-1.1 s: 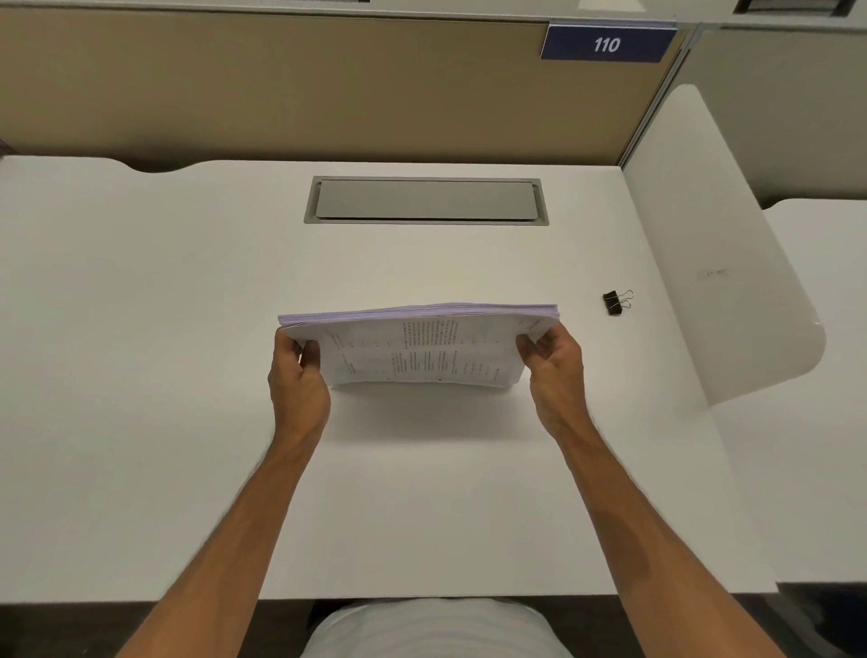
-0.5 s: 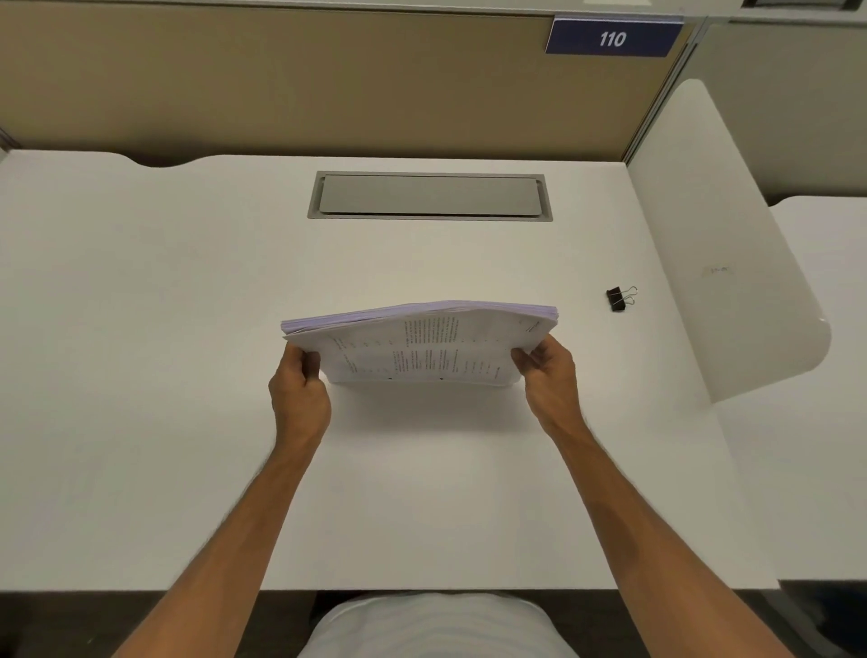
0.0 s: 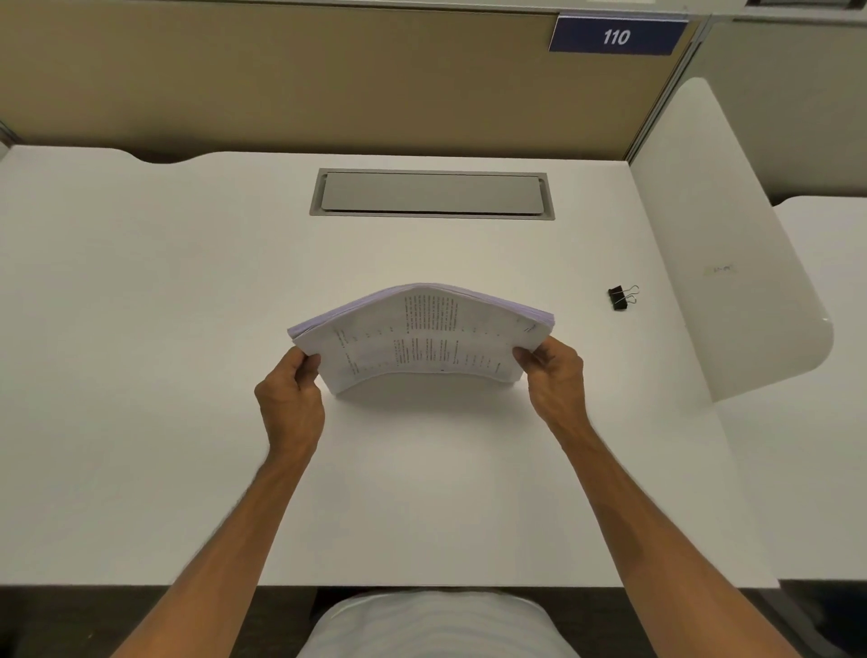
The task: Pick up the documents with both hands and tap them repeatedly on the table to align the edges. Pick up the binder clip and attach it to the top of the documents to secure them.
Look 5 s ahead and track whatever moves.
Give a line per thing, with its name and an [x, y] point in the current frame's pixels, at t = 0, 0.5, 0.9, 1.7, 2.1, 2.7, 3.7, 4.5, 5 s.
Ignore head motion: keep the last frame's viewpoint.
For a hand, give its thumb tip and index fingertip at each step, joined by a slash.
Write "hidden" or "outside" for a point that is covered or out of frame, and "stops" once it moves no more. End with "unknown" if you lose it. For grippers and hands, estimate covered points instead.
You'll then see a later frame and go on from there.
stack of printed documents: [424, 334] [424, 337] [422, 335] [427, 348] [456, 324] [444, 369] [454, 378] [461, 372] [468, 370]
black binder clip: [619, 297] [619, 297] [619, 297] [619, 297] [619, 297] [619, 297] [619, 297] [621, 294] [554, 272]
left hand: [306, 364]/[316, 347] [306, 365]/[315, 350] [303, 363]/[313, 345] [311, 344]/[314, 335] [315, 345]/[333, 345] [341, 350]/[341, 348] [385, 312]/[384, 310] [402, 300]/[402, 297] [410, 297]/[411, 296]
right hand: [523, 352]/[514, 333] [524, 355]/[514, 341] [523, 351]/[514, 335] [526, 375]/[515, 353] [534, 388]/[530, 363] [494, 445]/[499, 415] [578, 370]/[581, 364] [627, 288]/[633, 291] [561, 272]/[568, 259]

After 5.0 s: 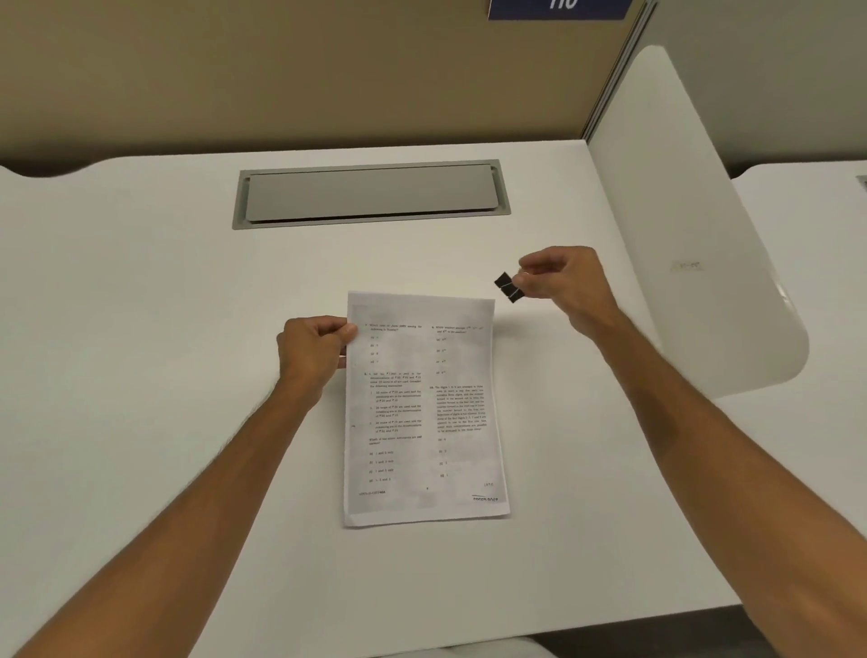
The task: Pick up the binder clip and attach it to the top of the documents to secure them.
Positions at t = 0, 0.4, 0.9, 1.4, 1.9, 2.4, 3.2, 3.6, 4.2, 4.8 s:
stack of printed documents: [424, 403] [426, 408] [421, 412] [418, 412] [418, 412] [411, 397] [489, 335] [556, 298] [570, 290] [564, 295]
black binder clip: [509, 286] [420, 270] [397, 292] [374, 300] [364, 302] [323, 290] [407, 236] [498, 201] [523, 210] [518, 215]
left hand: [351, 327]/[352, 325] [359, 328]/[360, 324] [356, 331]/[359, 330] [356, 328]/[360, 329] [353, 327]/[356, 328] [318, 327]/[319, 319] [413, 365]/[424, 352] [486, 318]/[490, 306] [519, 311]/[521, 301] [521, 307]/[509, 308]
right hand: [517, 286]/[524, 269] [424, 268]/[424, 249] [397, 284]/[396, 263] [376, 291]/[374, 270] [362, 294]/[358, 261] [472, 342]/[482, 313] [552, 371]/[544, 351] [627, 325]/[620, 312] [649, 311]/[648, 300] [648, 320]/[635, 309]

